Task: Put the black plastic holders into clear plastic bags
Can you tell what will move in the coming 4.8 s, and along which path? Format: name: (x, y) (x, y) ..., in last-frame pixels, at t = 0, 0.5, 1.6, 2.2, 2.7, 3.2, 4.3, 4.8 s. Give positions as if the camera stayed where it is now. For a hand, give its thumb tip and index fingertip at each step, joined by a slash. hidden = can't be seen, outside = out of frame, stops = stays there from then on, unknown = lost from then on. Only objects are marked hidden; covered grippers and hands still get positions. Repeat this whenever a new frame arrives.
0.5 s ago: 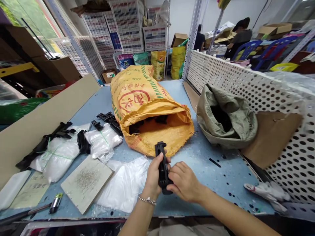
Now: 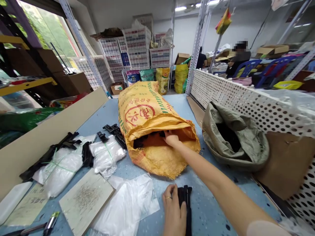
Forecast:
black plastic holder: (185, 208) (183, 224) stops
black plastic holder: hidden (162, 178) (172, 214) (170, 223) stops
black plastic holder: hidden hidden hidden (156, 175) (150, 194) (164, 214) (168, 217) (168, 217)
black plastic holder: hidden hidden hidden hidden hidden hidden (149, 206) (143, 202)
left hand: (184, 204)/(178, 188) (162, 169)/(163, 168) (169, 201)/(165, 185) (154, 169)/(161, 170) (150, 179)/(156, 183) (162, 201)/(157, 188) (157, 188)/(157, 180) (145, 192)/(143, 181)
right hand: (164, 136)/(163, 131) (175, 207)/(167, 183) (158, 139)/(160, 137) (171, 190)/(167, 188) (159, 192)/(161, 196) (145, 147)/(147, 149) (159, 173)/(161, 173) (157, 161)/(159, 168)

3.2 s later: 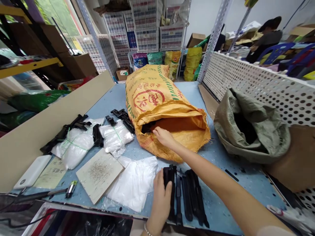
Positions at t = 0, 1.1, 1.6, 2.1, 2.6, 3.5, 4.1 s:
black plastic holder: (171, 192) (191, 175) stops
black plastic holder: hidden (164, 180) (155, 180) (169, 188) stops
black plastic holder: hidden hidden hidden hidden (168, 168) (158, 193) (176, 188)
left hand: (169, 181)/(163, 170) (167, 170)/(166, 163) (153, 172)/(150, 163) (163, 186)/(160, 172) (164, 155)/(176, 161) (157, 183)/(154, 173) (170, 186)/(166, 172)
right hand: (153, 132)/(155, 135) (168, 157)/(169, 157) (165, 146)/(167, 152) (152, 120)/(150, 121) (181, 175)/(174, 172) (179, 213)/(182, 222) (182, 220)/(178, 192)

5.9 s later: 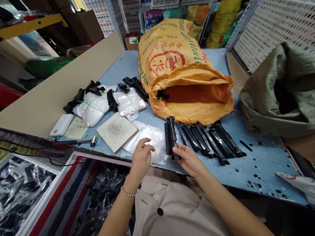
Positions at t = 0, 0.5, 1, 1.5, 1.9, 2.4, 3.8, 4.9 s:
black plastic holder: (189, 138) (189, 138) (189, 138) (189, 138) (189, 138) (189, 138) (186, 137) (172, 155)
black plastic holder: (171, 138) (172, 155) (149, 157) hidden hidden hidden hidden hidden
clear plastic bag: (154, 146) (158, 144) (148, 153) hidden hidden hidden hidden hidden
clear plastic bag: hidden hidden hidden hidden hidden hidden (150, 142) (167, 149)
left hand: (148, 151)/(154, 150) (154, 153)/(158, 138) (146, 170)/(152, 163) (114, 178)/(118, 175) (170, 143)/(170, 145) (160, 143)/(158, 143) (148, 147)/(154, 146) (178, 180)/(182, 157)
right hand: (171, 148)/(169, 148) (180, 157)/(171, 164) (163, 158)/(160, 155) (169, 149)/(166, 149) (182, 149)/(181, 151) (170, 163)/(159, 163) (184, 141)/(185, 140) (174, 166)/(171, 155)

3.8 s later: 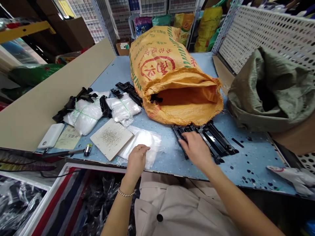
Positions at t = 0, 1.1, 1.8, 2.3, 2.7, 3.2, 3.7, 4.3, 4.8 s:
black plastic holder: (196, 132) (196, 132) (181, 146) (178, 147) (171, 147) (160, 143) (162, 145) (161, 154) (148, 154)
black plastic holder: (182, 139) (168, 159) hidden hidden hidden hidden hidden hidden hidden
clear plastic bag: (147, 147) (164, 153) hidden hidden hidden hidden hidden hidden hidden
clear plastic bag: hidden hidden hidden (147, 148) (148, 149) (145, 149) (144, 150) (141, 149) (142, 151)
left hand: (145, 152)/(151, 150) (176, 184)/(179, 159) (149, 160)/(146, 156) (145, 149)/(146, 153) (146, 153)/(145, 156) (150, 152)/(144, 155) (136, 151)/(142, 144) (130, 147)/(133, 144) (133, 161)/(138, 140)
right hand: (180, 143)/(181, 141) (172, 169)/(169, 158) (191, 153)/(181, 155) (183, 152)/(178, 147) (174, 152)/(170, 150) (162, 151)/(159, 150) (163, 154)/(160, 152) (166, 161)/(161, 159) (155, 159)/(153, 158)

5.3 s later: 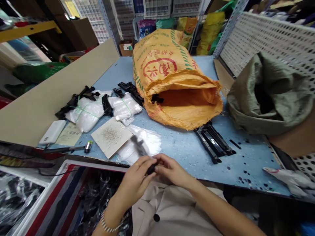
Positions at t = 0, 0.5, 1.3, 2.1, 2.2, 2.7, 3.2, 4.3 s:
black plastic holder: (220, 138) (220, 138) (220, 138) (220, 138) (220, 138) (216, 137) (203, 153) (162, 157)
black plastic holder: (209, 144) (203, 142) (149, 149) (154, 155) (150, 158) hidden hidden hidden
clear plastic bag: hidden hidden (142, 149) (152, 152) (149, 155) hidden hidden hidden
left hand: (150, 177)/(157, 162) (119, 173)/(121, 169) (147, 154)/(146, 155) (153, 173)/(158, 155) (160, 180)/(162, 159) (99, 188)/(99, 179) (150, 155)/(151, 158) (143, 153)/(147, 140)
right hand: (155, 168)/(152, 163) (206, 151)/(205, 142) (153, 154)/(151, 154) (158, 161)/(159, 158) (156, 164)/(157, 160) (211, 138)/(213, 131) (207, 152)/(207, 145) (166, 162)/(166, 165)

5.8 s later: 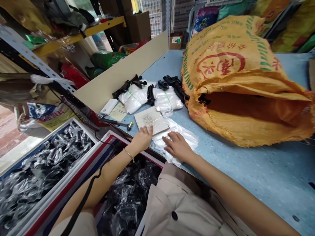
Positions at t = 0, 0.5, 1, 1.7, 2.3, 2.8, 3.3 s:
black plastic holder: hidden hidden (207, 100) (238, 158) (228, 152) (243, 168) (259, 166)
left hand: (146, 139)/(151, 127) (148, 144)/(153, 137) (192, 147)/(199, 139) (246, 139)/(240, 143) (232, 129)/(233, 143) (240, 156)/(240, 146) (242, 129)/(235, 121)
right hand: (166, 149)/(163, 139) (188, 133)/(184, 130) (207, 102)/(206, 104) (262, 151)/(252, 146) (236, 175)/(238, 174) unknown

